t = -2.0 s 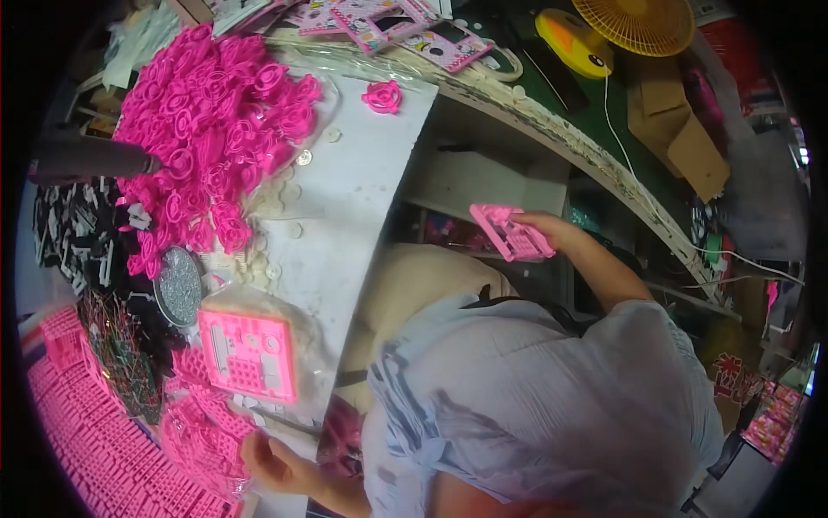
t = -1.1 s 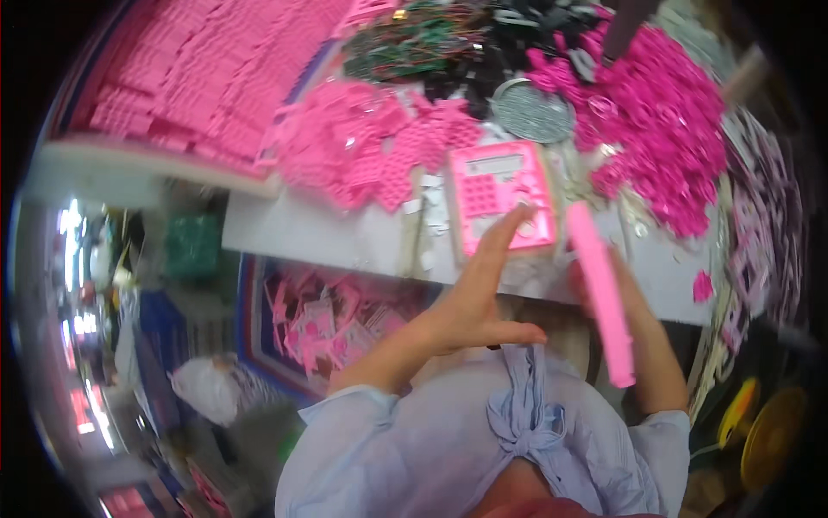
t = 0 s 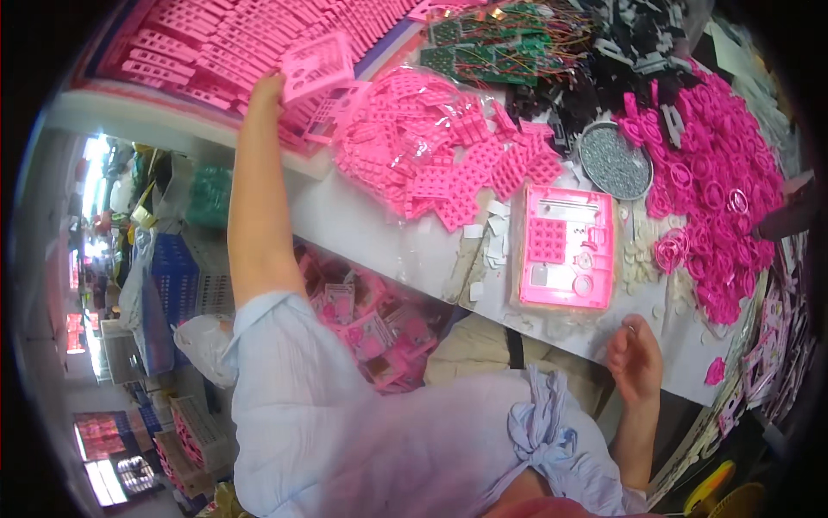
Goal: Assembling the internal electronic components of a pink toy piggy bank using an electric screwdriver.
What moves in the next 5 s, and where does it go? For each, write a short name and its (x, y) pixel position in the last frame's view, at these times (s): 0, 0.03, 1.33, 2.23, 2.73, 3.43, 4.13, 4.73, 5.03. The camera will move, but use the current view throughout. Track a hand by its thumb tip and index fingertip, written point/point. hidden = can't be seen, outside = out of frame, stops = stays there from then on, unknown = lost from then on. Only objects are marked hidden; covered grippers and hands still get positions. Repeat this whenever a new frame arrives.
green and brown circuit board with wires: hidden hidden hidden (472, 59) (412, 23) (580, 238) (560, 213) (559, 229) (549, 222)
left hand: (284, 74)/(282, 69) (283, 74)/(281, 68) (545, 264)/(538, 239) (467, 50)/(435, 42) (409, 13)/(410, 4) (535, 233)/(580, 228) (548, 238)/(556, 210) (545, 250)/(551, 229) (535, 238)/(548, 216)
right hand: (645, 331)/(629, 322) (643, 330)/(626, 321) (603, 300)/(616, 296) (608, 319)/(613, 297) (616, 317)/(620, 301) (617, 226)/(606, 209) (618, 237)/(611, 224) (645, 205)/(640, 190) (641, 229)/(636, 220)

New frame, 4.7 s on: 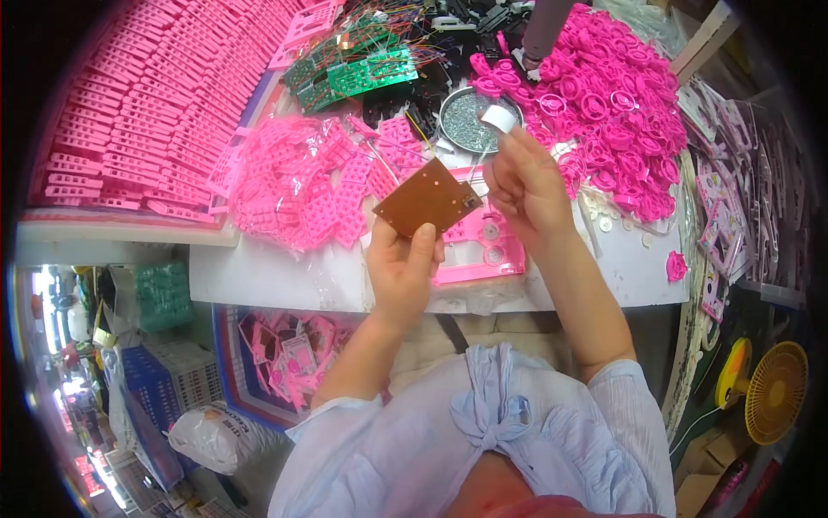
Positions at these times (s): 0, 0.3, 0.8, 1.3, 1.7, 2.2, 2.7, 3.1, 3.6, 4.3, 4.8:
green and brown circuit board with wires: (428, 202) (418, 200) (430, 227) (508, 330) (476, 232) (461, 221) (454, 215) stops
dark gray electric screwdriver: (547, 23) (547, 23) (547, 23) (547, 23) (547, 23) (547, 23) (547, 23) (547, 23) (566, 60) (545, 180) (525, 190)
left hand: (424, 226)/(422, 205) (410, 220)/(415, 195) (416, 245)/(426, 222) (470, 334)/(479, 318) (453, 310)/(450, 261) (414, 270)/(409, 239) (456, 278)/(453, 236) (471, 183)/(469, 174) (497, 112)/(487, 111) (478, 266)/(475, 258) (480, 271)/(470, 264)
right hand: (500, 143)/(493, 132) (510, 167)/(503, 162) (604, 259)/(589, 249) (530, 352)/(517, 300) (472, 225)/(462, 208) (451, 212)/(452, 192) (469, 257)/(456, 222) (643, 72)/(654, 53) (536, 43)/(537, 25) (548, 210)/(534, 161) (522, 240)/(520, 191)

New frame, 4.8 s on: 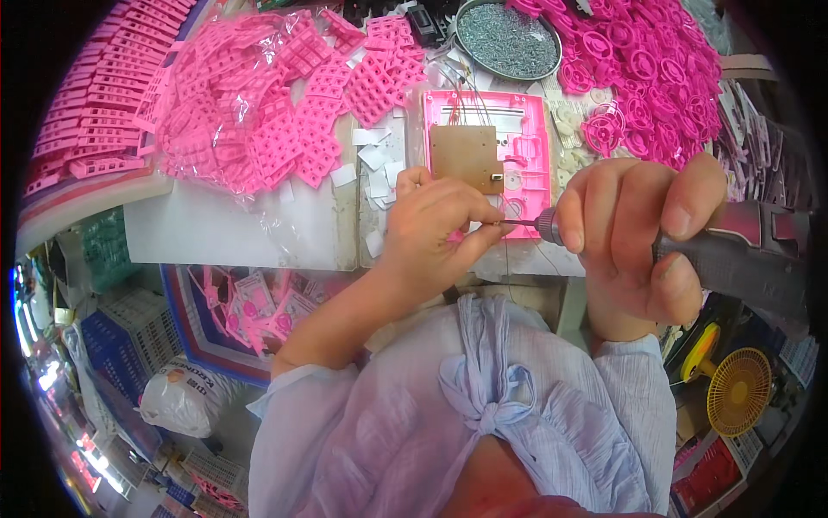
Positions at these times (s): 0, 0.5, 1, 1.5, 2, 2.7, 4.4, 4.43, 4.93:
dark gray electric screwdriver: (714, 249) (708, 222) (652, 117) (695, 164) (728, 184) (724, 182) (646, 202) (644, 198) (675, 176)
left hand: (499, 233)/(490, 226) (489, 219)/(478, 213) (470, 201)/(460, 198) (485, 185)/(486, 176) (514, 165)/(514, 155) (520, 176)/(521, 159) (443, 156)/(433, 151) (443, 170)/(435, 165) (453, 191)/(450, 176)
right hand: (668, 300)/(682, 221) (609, 212)/(620, 164) (512, 107)/(524, 98) (620, 156)/(601, 99) (705, 192)/(682, 124) (701, 170)/(680, 113) (468, 197)/(491, 165) (468, 195)/(491, 164) (540, 175)/(527, 120)

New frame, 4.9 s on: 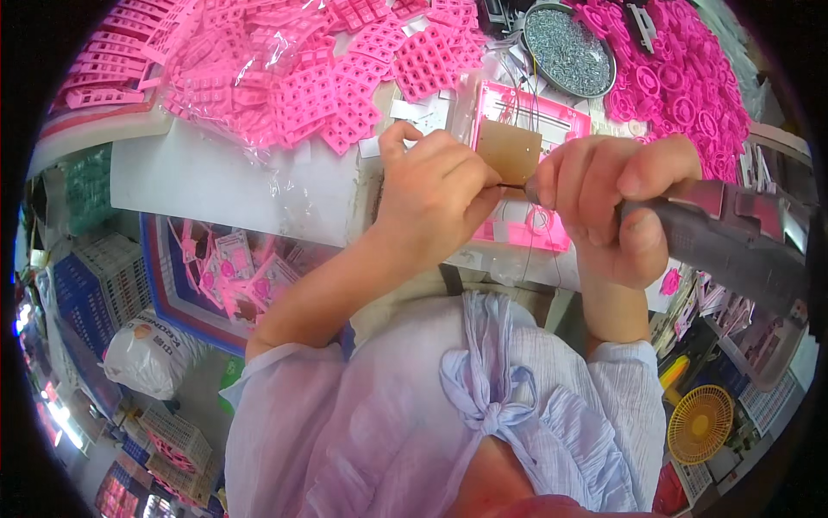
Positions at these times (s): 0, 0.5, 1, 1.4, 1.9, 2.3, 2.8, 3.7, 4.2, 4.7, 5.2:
dark gray electric screwdriver: (709, 236) (672, 136) (729, 89) stops
left hand: (489, 188)/(492, 174) (474, 223)/(477, 210) (493, 178)/(493, 174) (484, 189)/(484, 178) (490, 189)/(488, 178) (480, 192)/(483, 180) (482, 194)/(480, 182) (480, 191)/(480, 185) (480, 186)/(482, 180) (491, 194)/(499, 182) (481, 161)/(489, 134)
right hand: (642, 223)/(636, 164) (523, 110)/(539, 105) (524, 164)/(531, 133) (511, 177)/(509, 166) (509, 184)/(508, 172) (512, 180)/(510, 173) (510, 184)/(510, 170) (516, 178)/(520, 162) (505, 208)/(510, 196) (501, 219)/(504, 205) (506, 246)/(496, 222)

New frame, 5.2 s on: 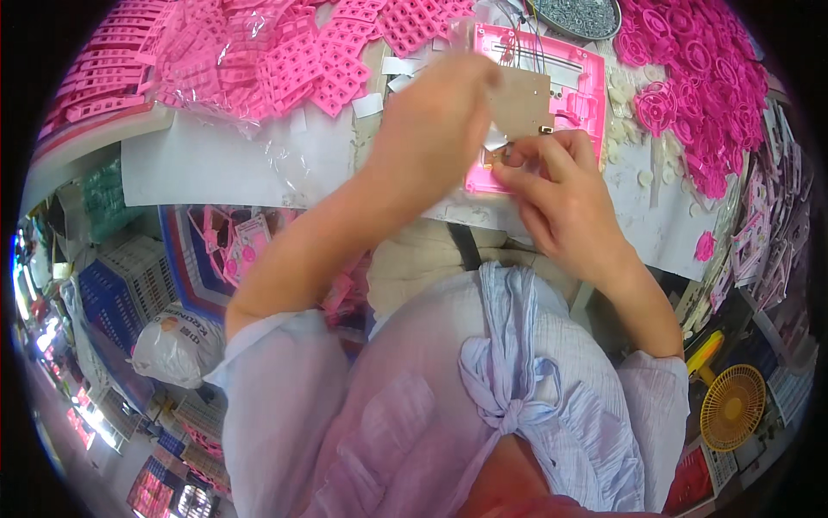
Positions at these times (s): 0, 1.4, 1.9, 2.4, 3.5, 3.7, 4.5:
left hand: (484, 110)/(488, 78) (518, 163)/(536, 157) (554, 190)/(553, 179) (534, 202)/(541, 190) (498, 32)/(484, 14) (521, 38)/(506, 20) (522, 48)/(521, 19)
right hand: (522, 201)/(508, 175) (561, 212)/(568, 188) (575, 204)/(579, 176) (568, 206)/(572, 194) (554, 56)/(559, 59) (532, 101)/(538, 93) (565, 52)/(569, 42)

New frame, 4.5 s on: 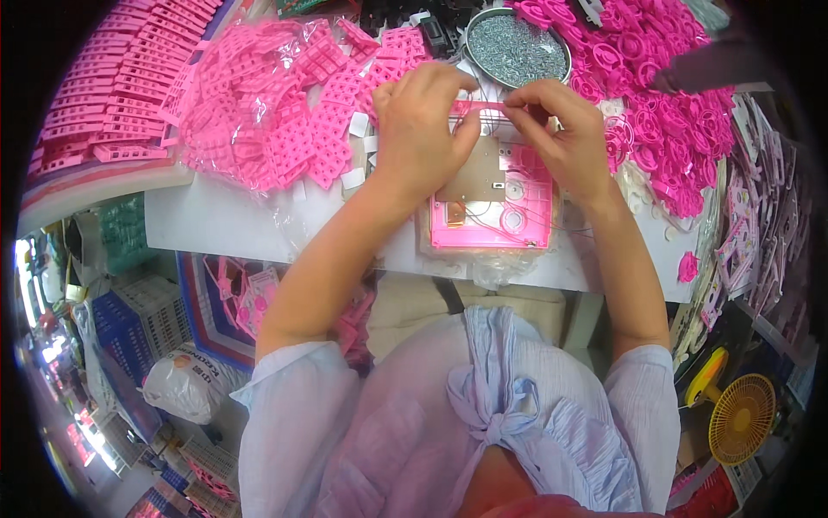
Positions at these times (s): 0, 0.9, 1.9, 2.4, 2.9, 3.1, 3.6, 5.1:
left hand: (475, 114)/(470, 88) (423, 87)/(420, 75) (493, 139)/(496, 132) (495, 146)/(499, 137) (493, 147)/(489, 134) (488, 139)/(488, 128) (497, 142)/(491, 130) (492, 123)/(488, 101)
right hand: (509, 112)/(512, 101) (498, 150)/(480, 132) (514, 182)/(523, 178) (513, 181)/(520, 173) (527, 172)/(531, 161) (524, 157)/(527, 151) (525, 169)/(518, 157) (512, 164)/(514, 148)

